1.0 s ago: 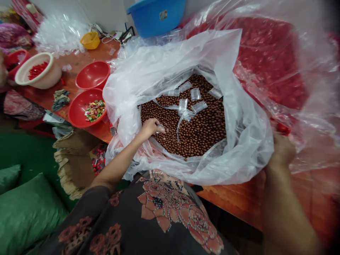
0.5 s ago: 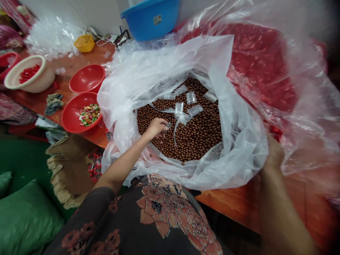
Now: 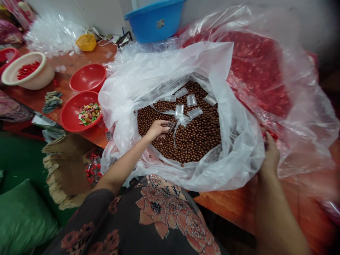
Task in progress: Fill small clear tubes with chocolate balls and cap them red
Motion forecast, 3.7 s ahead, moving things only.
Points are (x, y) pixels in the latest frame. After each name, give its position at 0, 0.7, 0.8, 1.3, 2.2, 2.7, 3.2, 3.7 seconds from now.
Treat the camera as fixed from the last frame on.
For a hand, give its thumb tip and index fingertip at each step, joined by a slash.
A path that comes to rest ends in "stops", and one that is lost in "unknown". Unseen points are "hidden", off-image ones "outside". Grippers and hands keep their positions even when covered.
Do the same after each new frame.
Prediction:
small clear tube of chocolate balls: (171, 125) (166, 136) (166, 137) (168, 146) (172, 152) (169, 158) (170, 158) (169, 162)
red plastic cap: hidden (334, 152) (295, 149) (190, 142) (176, 146) (172, 151) (173, 152) (171, 154)
left hand: (169, 129)/(171, 124) (165, 140)/(167, 135) (166, 141)/(167, 136) (167, 148)/(169, 142) (172, 151)/(173, 145) (168, 142)/(174, 140) (165, 138)/(179, 142) (171, 147)/(179, 145)

